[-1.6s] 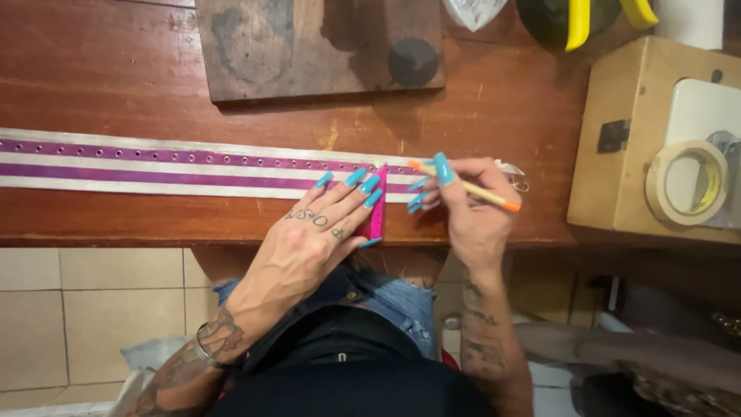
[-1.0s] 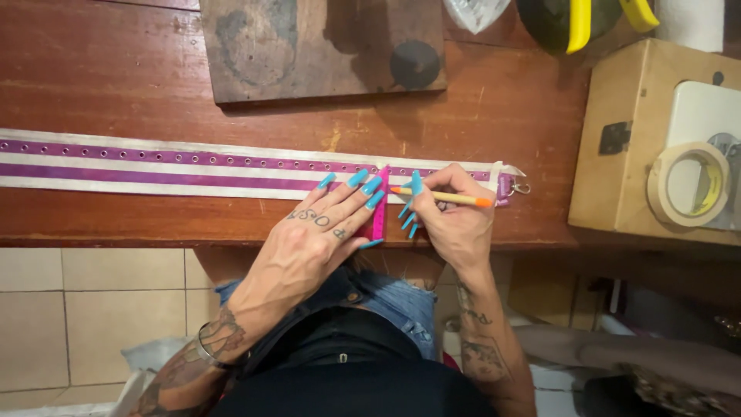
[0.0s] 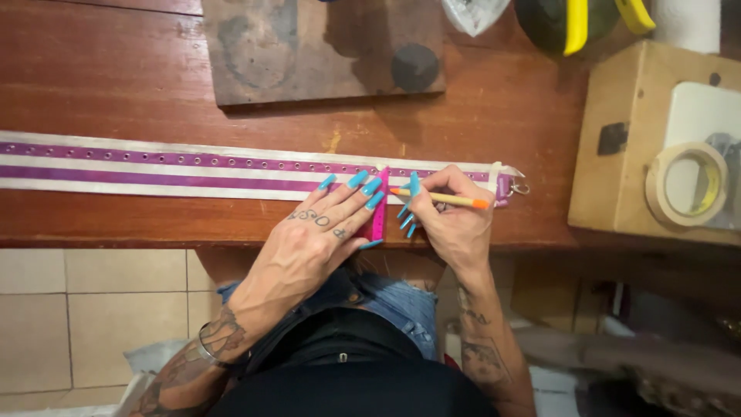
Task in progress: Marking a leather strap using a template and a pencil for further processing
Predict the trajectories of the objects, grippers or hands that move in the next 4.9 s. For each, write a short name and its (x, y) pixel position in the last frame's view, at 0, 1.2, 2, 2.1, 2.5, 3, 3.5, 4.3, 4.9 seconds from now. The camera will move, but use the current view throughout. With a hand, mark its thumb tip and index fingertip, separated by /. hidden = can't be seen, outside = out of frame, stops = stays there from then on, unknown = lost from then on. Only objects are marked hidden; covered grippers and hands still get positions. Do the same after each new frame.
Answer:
beige and orange pen: (439, 197) (478, 186) (473, 187) (472, 188) (453, 190) (422, 196) (419, 196) (418, 197) (457, 196)
pink template ruler: (379, 205) (363, 200) stops
left hand: (366, 237)/(377, 200) (349, 234)/(363, 193) (348, 234)/(362, 194) (348, 234)/(359, 194) (346, 233)/(358, 193) (347, 234)/(355, 198) (344, 233)/(354, 197) (347, 234)/(356, 196) (349, 231)/(361, 191)
right hand: (416, 186)/(419, 192) (466, 168)/(461, 173) (457, 170)/(453, 172) (457, 171)/(454, 173) (431, 177)/(434, 175) (398, 182)/(401, 191) (396, 182)/(398, 190) (393, 182)/(397, 189) (435, 199)/(430, 168)

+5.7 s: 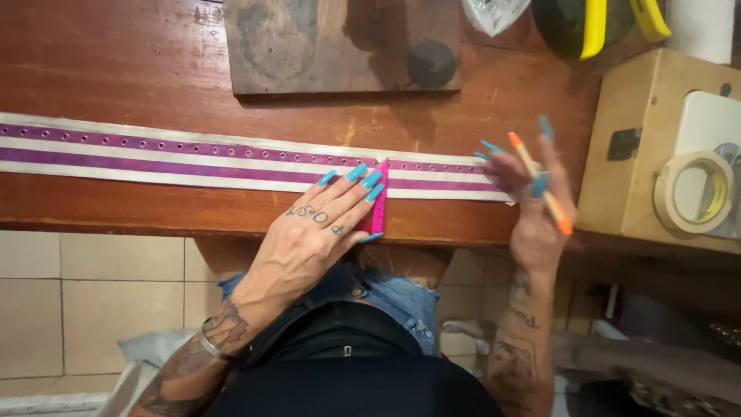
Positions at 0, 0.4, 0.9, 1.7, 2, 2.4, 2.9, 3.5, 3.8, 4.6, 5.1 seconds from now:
beige and orange pen: (541, 183) (503, 182) (486, 181) (484, 181) (482, 180) (481, 181) (454, 192) (436, 190) (435, 190) (436, 190) (456, 189)
pink template ruler: (379, 198) (379, 198) (377, 199) (377, 197) (376, 197) (376, 199) (375, 199) (375, 198) (374, 198) (374, 199) (360, 196)
left hand: (367, 229)/(379, 191) (367, 230)/(380, 191) (367, 231)/(378, 192) (365, 231)/(375, 193) (363, 230)/(377, 193) (365, 232)/(375, 195) (364, 231)/(372, 196) (363, 230)/(373, 197) (362, 231)/(373, 197) (363, 232)/(373, 196) (346, 229)/(359, 192)
right hand: (536, 184)/(543, 141) (499, 171)/(486, 157) (475, 167)/(462, 158) (472, 168)/(460, 155) (469, 168)/(456, 155) (467, 170)/(458, 155) (433, 180)/(433, 183) (417, 178)/(418, 189) (415, 178)/(416, 189) (415, 179)/(417, 186) (438, 172)/(437, 186)

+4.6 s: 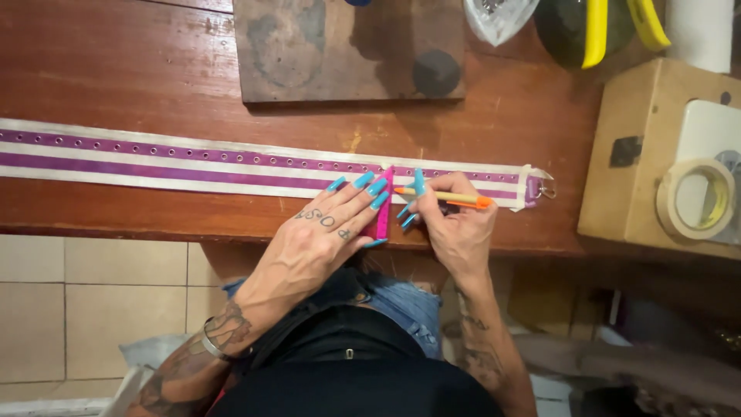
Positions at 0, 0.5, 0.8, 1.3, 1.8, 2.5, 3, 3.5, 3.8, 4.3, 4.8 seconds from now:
beige and orange pen: (442, 196) (463, 194) (462, 195) (460, 195) (459, 197) (447, 197) (429, 193) (428, 197) (426, 195) (427, 194) (460, 185)
pink template ruler: (382, 204) (368, 201) (370, 202) (370, 203) (368, 203) (367, 201) (367, 199) (368, 199) (368, 200) (368, 199) (358, 197)
left hand: (371, 236)/(381, 201) (354, 234)/(367, 197) (353, 235)/(369, 197) (353, 235)/(369, 200) (352, 234)/(370, 197) (353, 233)/(366, 196) (354, 231)/(365, 196) (355, 232)/(367, 197) (353, 233)/(365, 196) (354, 232)/(365, 198) (346, 230)/(357, 195)
right hand: (422, 184)/(424, 192) (445, 178)/(444, 192) (444, 178)/(442, 192) (440, 179)/(440, 190) (439, 181)/(438, 192) (426, 182)/(428, 191) (408, 181)/(410, 189) (406, 183)/(407, 193) (404, 182)/(404, 192) (406, 181)/(407, 189) (445, 168)/(445, 177)

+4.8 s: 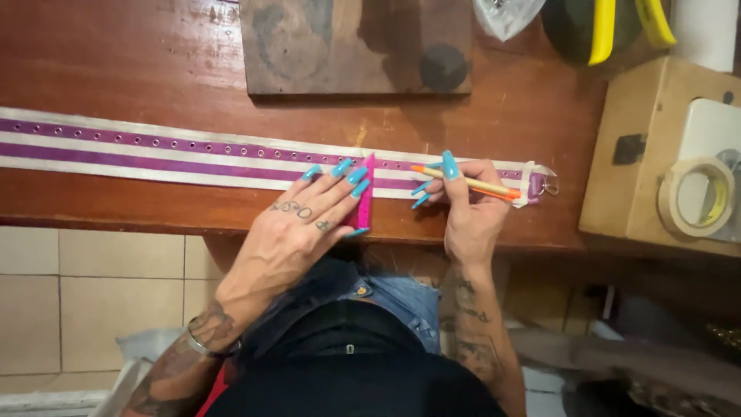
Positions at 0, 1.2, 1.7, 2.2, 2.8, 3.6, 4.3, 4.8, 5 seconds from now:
beige and orange pen: (465, 181) (455, 186) (447, 189) (415, 190) (412, 190) (444, 180) (459, 177) stops
pink template ruler: (364, 192) (356, 194) (353, 195) stops
left hand: (351, 224)/(363, 190) (340, 225)/(352, 190) (338, 226)/(351, 190) (337, 226)/(349, 193) (338, 225)/(350, 193) (336, 227)/(349, 190) stops
right hand: (450, 164)/(450, 173) (436, 168)/(434, 177) (423, 173)/(426, 178) (394, 177)/(395, 186) (390, 176)/(393, 187) (425, 165)/(427, 171) (440, 160)/(441, 169) (436, 163)/(438, 170) (434, 162)/(436, 170)

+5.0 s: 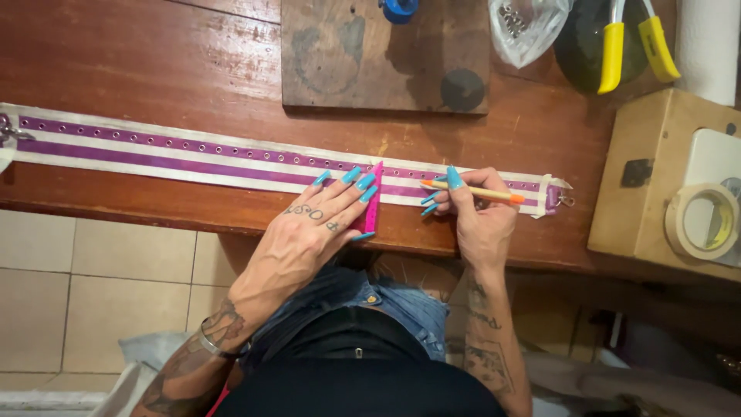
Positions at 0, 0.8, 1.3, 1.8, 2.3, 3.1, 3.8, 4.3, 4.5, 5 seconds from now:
beige and orange pen: (472, 190) (473, 191) (473, 192) (451, 214) (451, 211) (450, 212) (426, 196) (424, 194) (425, 195) (448, 194)
right hand: (453, 174)/(454, 182) (453, 176)/(454, 183) (449, 176)/(451, 182) (426, 201)/(425, 201) (428, 196)/(430, 199) (425, 197)/(426, 200) (400, 185)/(401, 189) (400, 185)/(398, 188) (400, 183)/(399, 188) (425, 177)/(424, 183)

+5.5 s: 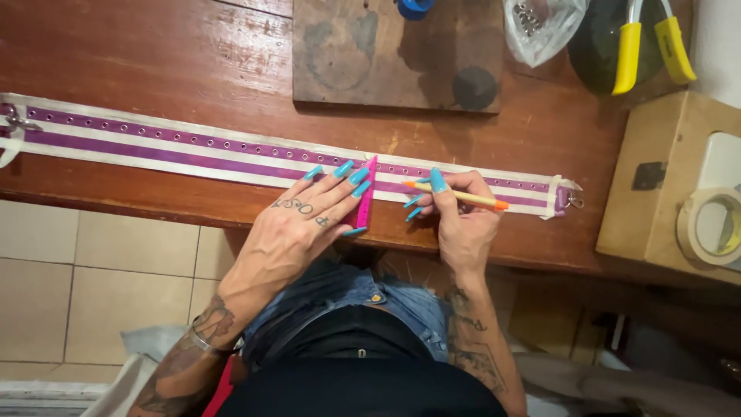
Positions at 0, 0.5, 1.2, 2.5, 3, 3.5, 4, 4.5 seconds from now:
beige and orange pen: (456, 195) (452, 195) (448, 196) (417, 195) (416, 196) (468, 202) (503, 207) (503, 182)
pink template ruler: (364, 193) (363, 196) (363, 197) (361, 197) (361, 197) (361, 200) (394, 203) (383, 198)
white and purple striped strap: (289, 164) (289, 164) (289, 164) (289, 164) (289, 164) (289, 164) (315, 170) (316, 165)
left hand: (357, 226)/(368, 193) (358, 227)/(368, 194) (356, 228)/(369, 195) (353, 231)/(364, 197) (355, 230)/(364, 197) (355, 230)/(365, 197) (388, 235)/(400, 201) (377, 228)/(389, 195)
right hand: (434, 178)/(436, 184) (430, 179)/(432, 185) (424, 181)/(425, 185) (391, 182)/(393, 187) (389, 185)/(389, 190) (452, 191)/(448, 171) (486, 202)/(476, 173) (500, 173)/(487, 145)

